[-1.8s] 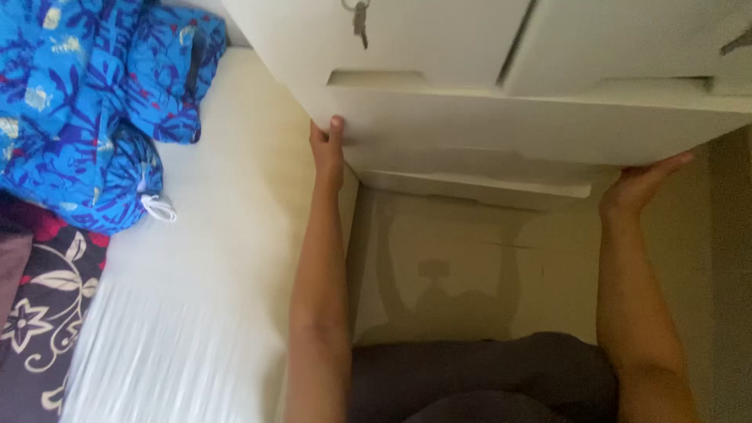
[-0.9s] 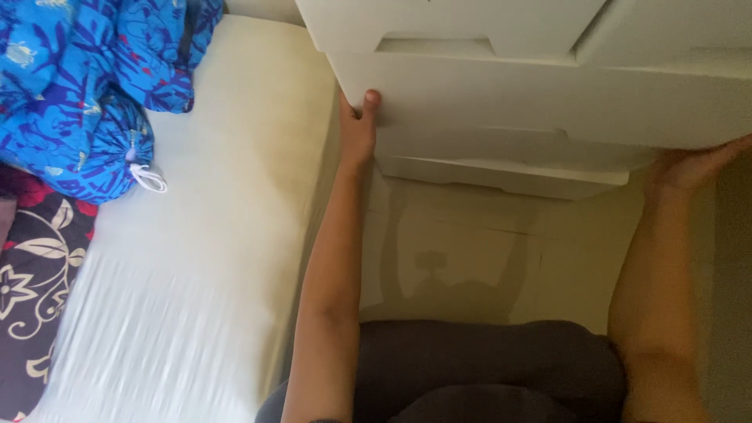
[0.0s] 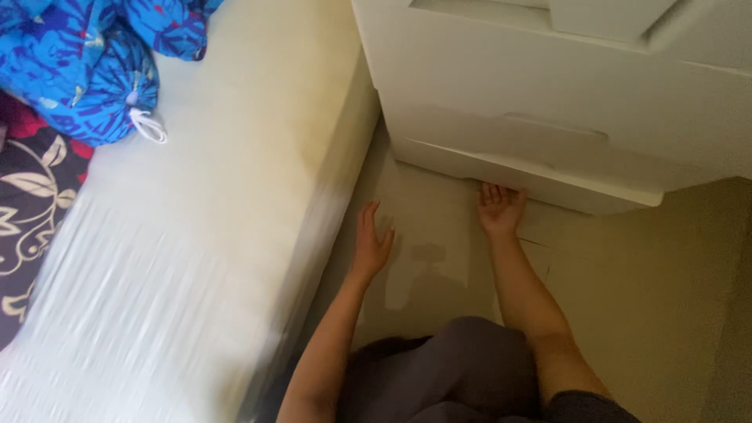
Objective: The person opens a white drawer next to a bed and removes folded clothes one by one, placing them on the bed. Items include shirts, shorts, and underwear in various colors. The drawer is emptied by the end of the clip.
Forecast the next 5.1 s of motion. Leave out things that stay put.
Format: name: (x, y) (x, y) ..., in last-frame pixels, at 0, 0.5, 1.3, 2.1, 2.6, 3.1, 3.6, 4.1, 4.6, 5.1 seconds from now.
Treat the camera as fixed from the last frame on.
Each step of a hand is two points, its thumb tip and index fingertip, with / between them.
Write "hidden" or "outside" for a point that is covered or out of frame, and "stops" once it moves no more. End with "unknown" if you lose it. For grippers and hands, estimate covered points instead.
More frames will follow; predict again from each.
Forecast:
white drawer: (523, 179) (524, 178) (516, 177) (513, 200) (514, 210) (510, 208) (519, 219) (513, 227) (514, 223) (512, 217)
left hand: (392, 228)/(380, 202) (445, 201)/(449, 163) (477, 162)/(469, 127) (466, 225)/(451, 182) (450, 229)/(445, 202) (489, 162)/(515, 125) (478, 152)/(512, 129) (472, 152)/(507, 129) (463, 167)/(481, 136) (397, 191)/(393, 157)
right hand: (525, 185)/(503, 184) (531, 188)/(500, 186) (525, 196)/(498, 201) (508, 232)/(493, 229) (511, 246)/(491, 236) (502, 239)/(489, 232) (510, 252)/(496, 251) (511, 260)/(491, 252) (476, 269)/(462, 270) (624, 232)/(645, 219)

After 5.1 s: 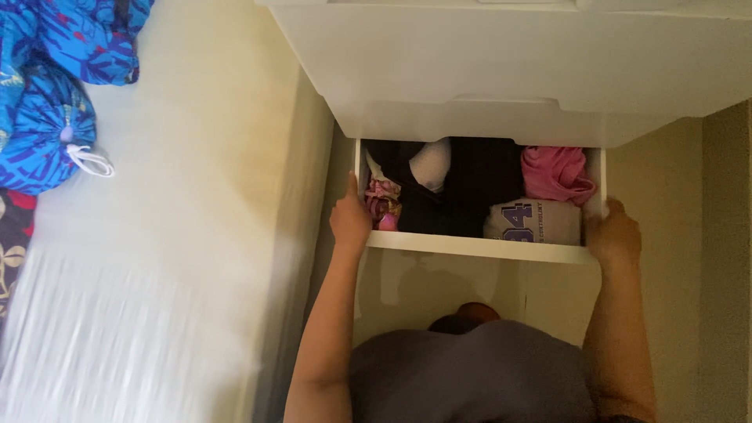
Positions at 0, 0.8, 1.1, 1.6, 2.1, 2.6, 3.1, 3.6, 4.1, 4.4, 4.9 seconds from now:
pink garment: (557, 174) (557, 174) (557, 174) (557, 174) (557, 174) (557, 174) (557, 174) (541, 170) (476, 245) (267, 176) (195, 172)
left hand: (358, 207)/(349, 173) (366, 149)/(347, 132) (362, 131)/(356, 140) (364, 123)/(353, 139) (370, 139)/(347, 143) (364, 175)/(358, 186) (385, 173)/(367, 150) (462, 234)/(460, 206) (477, 283)/(451, 201) (262, 140)/(265, 117) (239, 171)/(190, 162)
right hand: (591, 215)/(609, 199) (598, 163)/(622, 153) (598, 149)/(593, 161) (594, 139)/(598, 158) (595, 150)/(596, 164) (589, 190)/(586, 205) (565, 183)/(586, 160) (541, 204)/(541, 194) (509, 263)/(512, 223) (500, 237)/(484, 214) (518, 210)/(536, 192)

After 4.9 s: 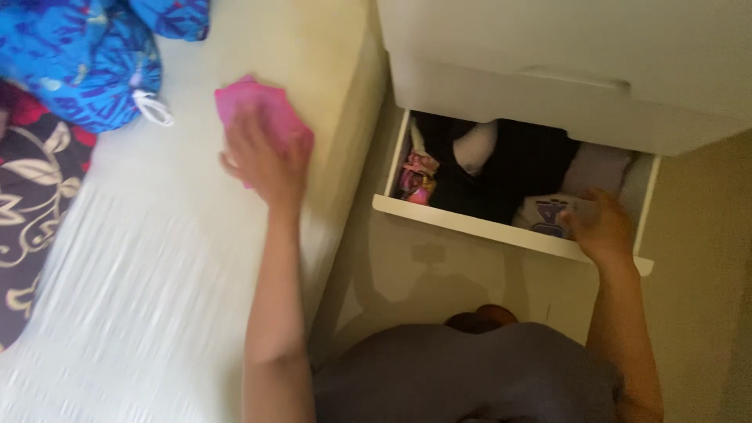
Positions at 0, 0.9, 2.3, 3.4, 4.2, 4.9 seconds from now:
pink garment: (266, 123) (307, 134) (307, 134) (307, 134) hidden hidden
lilac garment with 1994 print: (558, 219) (598, 206) (262, 111) (224, 107) stops
small black garment: (476, 197) (476, 197) (476, 197) (525, 185) (279, 131) (267, 116)
left hand: (297, 134)/(255, 119) (542, 237)/(559, 184) (317, 156)/(292, 123) (525, 223)/(499, 169) (276, 148)/(246, 142) (317, 157)/(283, 111)
right hand: (563, 210)/(582, 196) (562, 218)/(557, 200) (562, 212)/(573, 195) (510, 217)/(528, 204) (502, 221)/(507, 197) (550, 203)/(544, 191)

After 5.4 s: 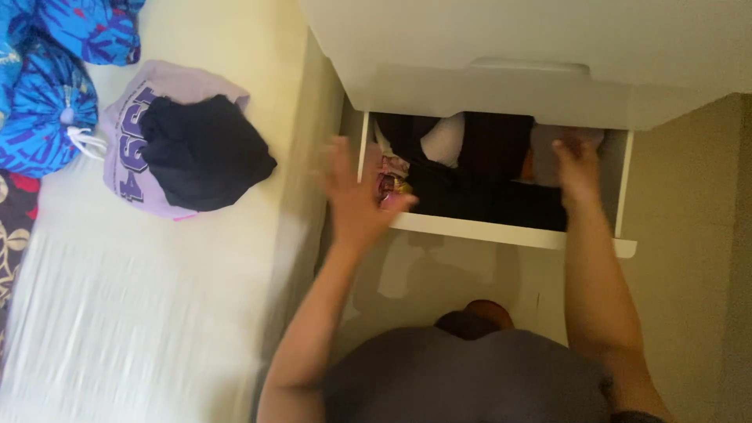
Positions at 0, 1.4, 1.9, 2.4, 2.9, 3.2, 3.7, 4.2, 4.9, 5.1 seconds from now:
lavender bra top: (564, 154) (417, 201) (159, 154) (149, 156) stops
orange ribbed top: (526, 168) (526, 168) (526, 168) (526, 168) (574, 131) (568, 134) (530, 152) (350, 148) (150, 172) (192, 159)
left hand: (412, 197)/(374, 146) (400, 181)/(393, 177) (130, 171)/(80, 174) (262, 159)/(210, 139) (492, 200)/(493, 174) (487, 200)/(478, 187) (499, 189)/(487, 168) (361, 166)/(345, 143) (200, 154)/(127, 139) (268, 161)/(213, 134)
right hand: (556, 139)/(571, 132) (486, 217)/(483, 179) (499, 213)/(492, 185) (544, 176)/(554, 169) (550, 147)/(582, 130) (564, 139)/(580, 134) (515, 193)/(533, 178) (495, 209)/(501, 184) (508, 204)/(507, 184) (520, 190)/(520, 177)

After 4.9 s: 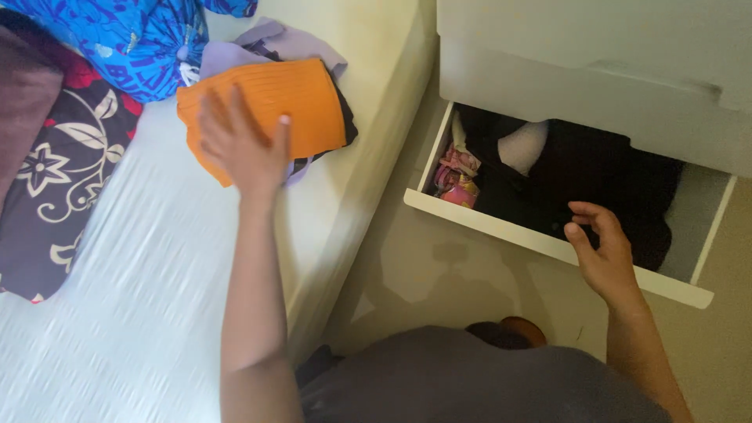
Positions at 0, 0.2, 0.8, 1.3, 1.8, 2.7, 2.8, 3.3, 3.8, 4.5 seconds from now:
orange ribbed top: (264, 115) (312, 102) stops
black strappy top: (629, 237) (629, 237) (591, 220) (587, 201) (518, 192) (232, 93) (236, 94) (242, 92) stops
left hand: (285, 116)/(228, 89) (343, 136)/(300, 100) (505, 260)/(518, 237) (561, 235)/(536, 187) (478, 196)/(484, 159) (263, 103)/(234, 82) (279, 102)/(247, 79) (465, 208)/(477, 172) (480, 237)/(494, 209) (479, 243)/(488, 218)
right hand: (571, 225)/(573, 205) (585, 214)/(586, 202) (598, 238)/(627, 210) (605, 241)/(619, 228) (548, 250)/(558, 234) (536, 248)/(540, 235) (545, 241)/(551, 231) (616, 172)/(660, 162) (617, 178)/(625, 183) (615, 205)/(628, 199)

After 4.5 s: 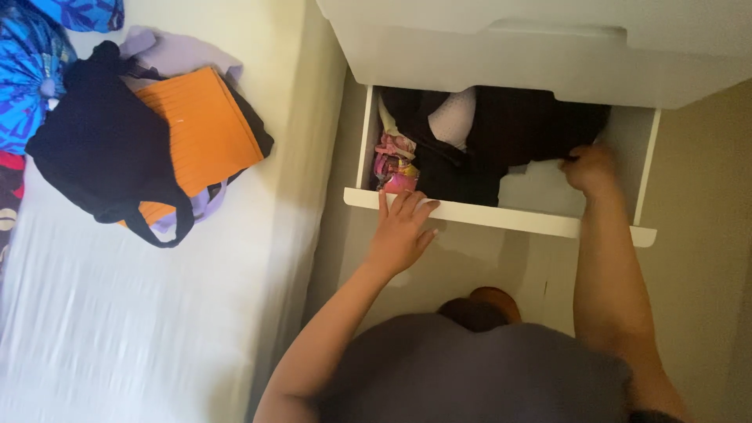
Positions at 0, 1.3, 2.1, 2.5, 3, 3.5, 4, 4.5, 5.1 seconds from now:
long black garment: (576, 132) (474, 224) (54, 174) (169, 209) stops
dark brown garment: (511, 125) (511, 125) (511, 125) (511, 125) (516, 125) (513, 125) (509, 151) (467, 142) (112, 119)
left hand: (433, 233)/(436, 205) (452, 252)/(433, 184) outside outside (400, 137)/(381, 92) (481, 161)/(474, 140) (486, 164)/(464, 128) (421, 142)/(425, 109) (46, 129)/outside
right hand: (561, 163)/(571, 155) (504, 241)/(488, 238) (530, 236)/(517, 209) (544, 212)/(535, 196) (521, 138)/(550, 107) (510, 139)/(542, 119) (504, 174)/(527, 147) (491, 190)/(493, 170) (481, 200)/(485, 183)

